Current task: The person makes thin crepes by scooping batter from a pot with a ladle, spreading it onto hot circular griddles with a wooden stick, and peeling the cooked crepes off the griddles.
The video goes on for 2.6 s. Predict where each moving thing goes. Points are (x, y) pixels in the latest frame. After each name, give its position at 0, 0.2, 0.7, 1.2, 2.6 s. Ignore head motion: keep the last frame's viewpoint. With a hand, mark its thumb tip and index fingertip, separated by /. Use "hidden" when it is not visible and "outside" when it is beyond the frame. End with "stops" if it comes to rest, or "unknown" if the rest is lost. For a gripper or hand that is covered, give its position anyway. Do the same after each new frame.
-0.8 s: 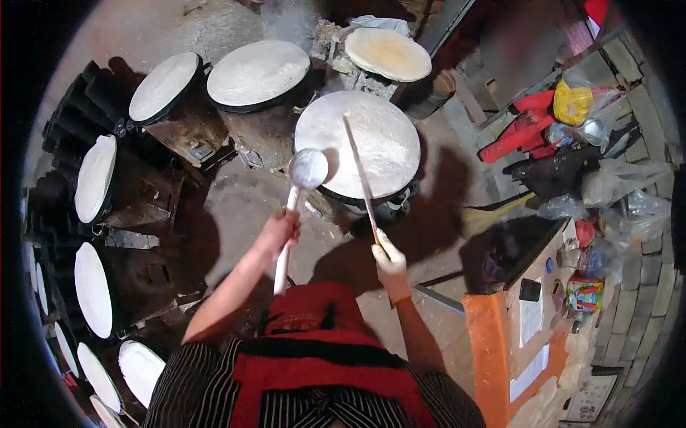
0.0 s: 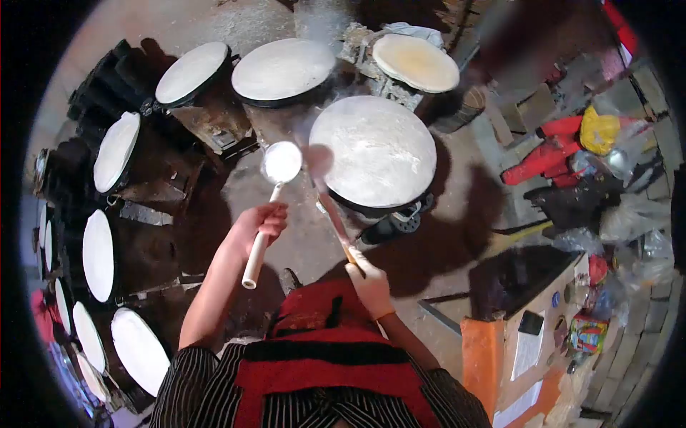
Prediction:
metal ladle with white handle: (272, 201) (236, 241) (170, 283) (106, 289) (119, 336)
long flat wooden stick: (334, 221) (374, 182) (181, 184) (88, 209) hidden
thin round cooked crepe: (116, 151) (116, 151) (116, 151) (116, 151) (54, 322)
left hand: (277, 205)/(280, 208) (241, 247)/(243, 248) (175, 282)/(176, 283) (109, 288)/(110, 286) (117, 330)/(117, 328)
right hand: (357, 264)/(362, 248) (382, 250)/(388, 234) (231, 217)/(233, 210) (111, 196)/(112, 190) unknown

